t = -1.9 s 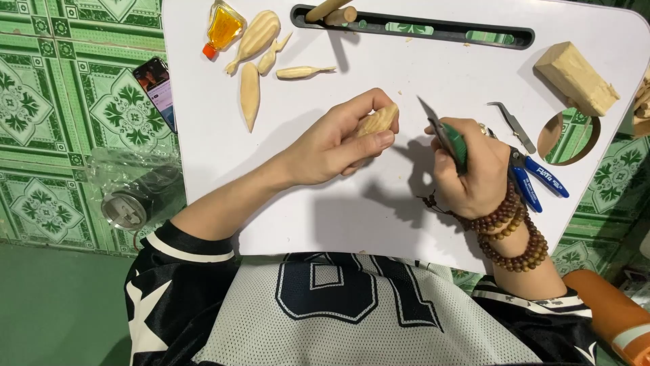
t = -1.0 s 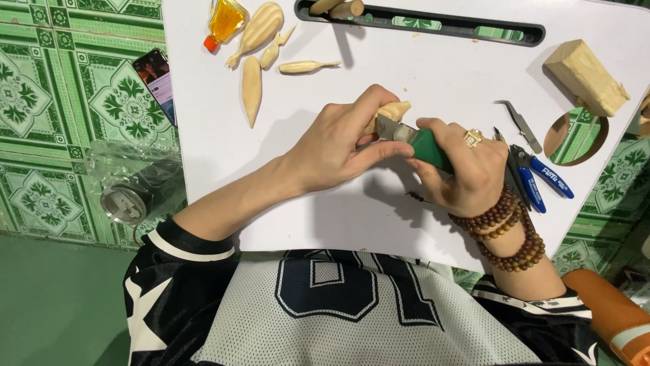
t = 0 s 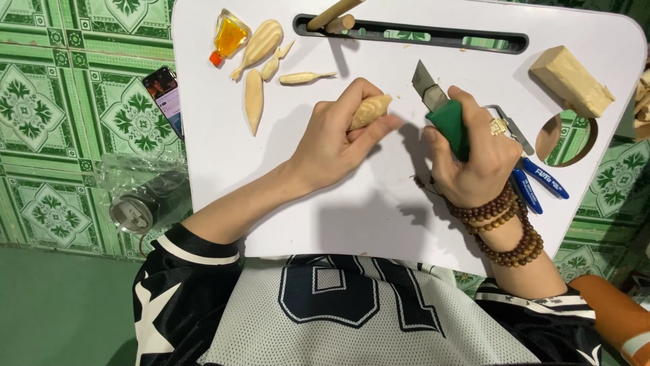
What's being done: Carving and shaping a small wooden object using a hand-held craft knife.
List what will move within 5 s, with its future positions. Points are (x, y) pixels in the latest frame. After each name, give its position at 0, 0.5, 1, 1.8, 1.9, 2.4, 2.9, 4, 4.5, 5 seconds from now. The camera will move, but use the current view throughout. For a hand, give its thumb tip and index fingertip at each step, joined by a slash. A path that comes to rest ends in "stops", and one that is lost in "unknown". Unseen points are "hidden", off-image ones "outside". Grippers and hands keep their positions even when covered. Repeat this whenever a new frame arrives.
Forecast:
green-handled craft knife: (445, 115) (418, 140) (456, 109) (452, 103) (451, 103) (443, 111) (436, 120) (413, 145) (411, 148) (415, 140)
left hand: (401, 125)/(385, 121) (400, 146)/(384, 134) (397, 120)/(392, 120) (358, 79)/(398, 82) (358, 78)/(397, 83) (367, 91)/(395, 97) (381, 107)/(382, 124) (403, 146)/(384, 116) (397, 150)/(377, 121) (399, 134)/(372, 118)
right hand: (427, 128)/(452, 93) (407, 154)/(418, 119) (440, 121)/(459, 91) (443, 111)/(455, 90) (442, 111)/(455, 90) (430, 125)/(445, 96) (421, 132)/(435, 102) (400, 160)/(410, 132) (396, 162)/(411, 133) (398, 154)/(418, 126)

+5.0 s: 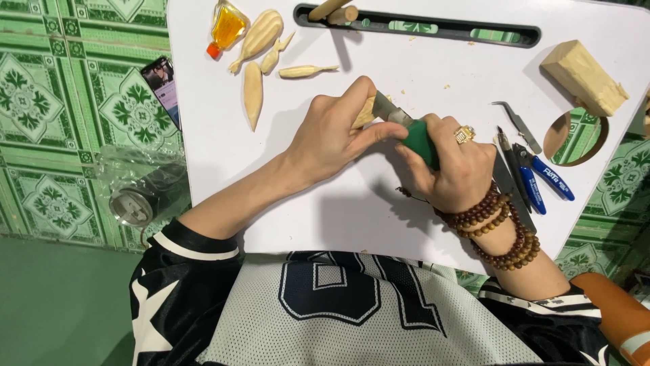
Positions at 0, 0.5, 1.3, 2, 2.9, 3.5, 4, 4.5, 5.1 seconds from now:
small tapered wooden piece: (365, 113) (372, 114) (373, 104) (391, 107) (386, 122) (379, 115) (378, 105) (369, 104) (365, 100)
green-handled craft knife: (416, 136) (412, 143) (445, 110) (420, 140) (455, 119) (451, 121) (429, 119) (437, 113) (440, 108)
left hand: (400, 131)/(372, 114) (400, 146)/(377, 120) (388, 107)/(394, 104) (380, 126)/(410, 83) (397, 136)/(409, 107) (392, 123)/(393, 98) (385, 115)/(378, 95) (370, 112)/(366, 93) (368, 114)/(359, 88)
right hand: (398, 151)/(420, 122) (398, 162)/(414, 131) (429, 122)/(448, 98) (407, 152)/(420, 122) (435, 131)/(461, 103) (439, 135)/(451, 105) (431, 139)/(435, 97) (440, 139)/(442, 89) (447, 128)/(438, 89)

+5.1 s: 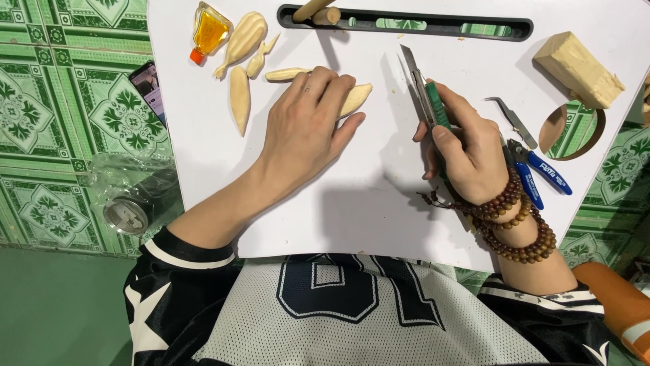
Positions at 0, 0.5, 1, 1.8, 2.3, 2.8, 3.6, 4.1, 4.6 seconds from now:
small tapered wooden piece: (354, 99) (360, 101) (363, 96) (364, 100) (360, 93) (365, 107) (375, 131) (380, 126) (364, 117)
left hand: (359, 112)/(348, 86) (357, 114)/(352, 102) (357, 104)/(361, 92) (351, 103)/(364, 81) (363, 104)/(369, 81) (361, 109)/(368, 79) (372, 113)/(378, 91) (380, 134)/(375, 116) (381, 131)/(370, 112)
right hand: (439, 125)/(429, 85) (435, 122)/(428, 83) (437, 125)/(429, 81) (435, 126)/(429, 83) (435, 126)/(430, 84) (434, 125)/(430, 85) (430, 124)/(424, 88) (429, 124)/(422, 89) (430, 143)/(432, 83)

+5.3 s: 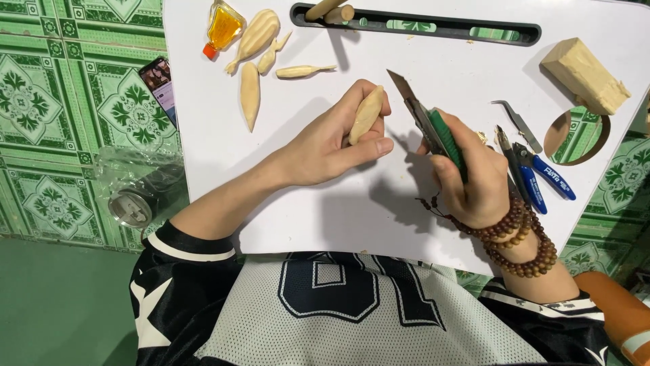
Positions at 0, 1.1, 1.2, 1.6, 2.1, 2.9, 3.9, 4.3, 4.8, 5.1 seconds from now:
small tapered wooden piece: (366, 114) (382, 113) (382, 113) (384, 111) (377, 110) (371, 121) (371, 105) (360, 97) (365, 96) (366, 97)
green-handled craft knife: (438, 132) (409, 152) (409, 152) (410, 149) (411, 143) (429, 132) (445, 112) (446, 106) stops
left hand: (390, 144)/(387, 121) (389, 146)/(403, 112) (388, 145)/(401, 115) (391, 142)/(393, 112) (394, 134)/(390, 122) (403, 141)/(384, 134) (382, 113)/(389, 114) (351, 76)/(394, 85) (358, 87)/(393, 84) (364, 91)/(376, 74)
right hand: (437, 161)/(439, 116) (406, 173)/(417, 132) (405, 174)/(418, 131) (407, 171)/(421, 127) (404, 166)/(419, 122) (419, 157)/(442, 110) (435, 135)/(456, 93) (438, 123)/(454, 89) stops

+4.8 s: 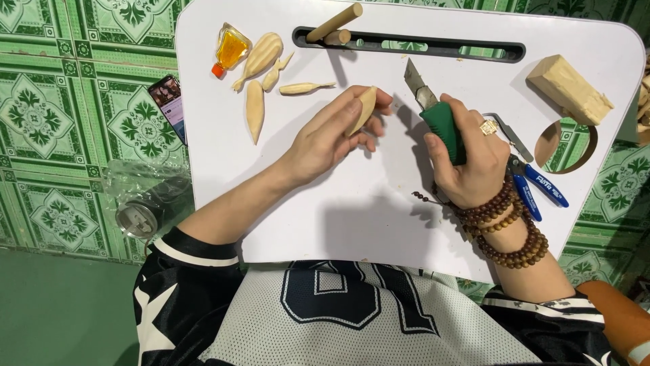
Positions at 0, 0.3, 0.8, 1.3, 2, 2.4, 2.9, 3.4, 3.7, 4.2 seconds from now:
small tapered wooden piece: (362, 111) (362, 112) (364, 110) (376, 114) (374, 119) (379, 115) (359, 112) (370, 116) (361, 114) (379, 104)
green-handled craft knife: (438, 117) (441, 117) (430, 137) (406, 145) (403, 147) (399, 153) (404, 142) stops
left hand: (355, 102)/(388, 99) (360, 106)/(371, 91) (367, 118)/(382, 96) (371, 137)/(393, 97) (380, 135)/(391, 100) (379, 141)/(390, 94) (386, 123)/(388, 91) (385, 131)/(388, 98) (391, 128)/(387, 103) (382, 129)/(390, 93)
right hand: (432, 134)/(443, 101) (433, 132)/(445, 99) (421, 153)/(433, 117) (401, 163)/(411, 128) (389, 163)/(404, 125) (388, 166)/(401, 131) (397, 158)/(413, 122) (392, 161)/(408, 124) (397, 159)/(412, 122) (394, 158)/(406, 122)

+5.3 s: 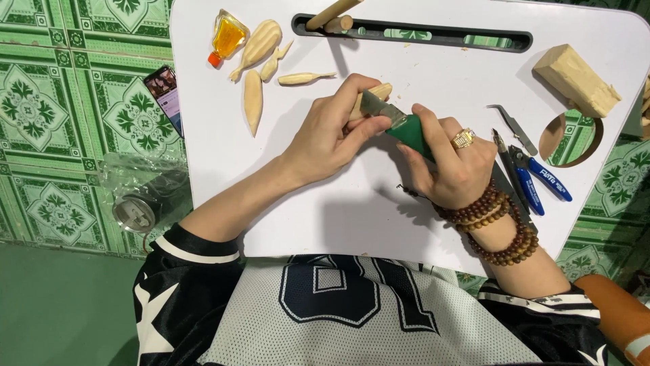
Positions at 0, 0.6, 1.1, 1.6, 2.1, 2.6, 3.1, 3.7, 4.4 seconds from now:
small tapered wooden piece: (370, 100) (376, 103) (377, 97) (386, 97) (388, 95) (387, 95) (370, 102) (373, 102) (379, 104)
green-handled craft knife: (406, 130) (445, 110) (416, 126) (403, 135) (404, 135) (401, 134) (416, 123) (407, 135) (409, 136)
left hand: (387, 119)/(385, 102) (375, 107)/(375, 89) (366, 113)/(388, 84) (377, 117)/(390, 79) (380, 120)/(390, 80) (384, 120)/(397, 82) (382, 112)/(383, 87) (385, 125)/(397, 86) (392, 124)/(404, 90)
right hand: (401, 145)/(413, 108) (432, 125)/(451, 90) (407, 145)/(420, 109) (396, 149)/(412, 112) (398, 149)/(410, 112) (396, 153)/(412, 112) (409, 140)/(429, 102) (397, 151)/(411, 117) (402, 151)/(418, 114)

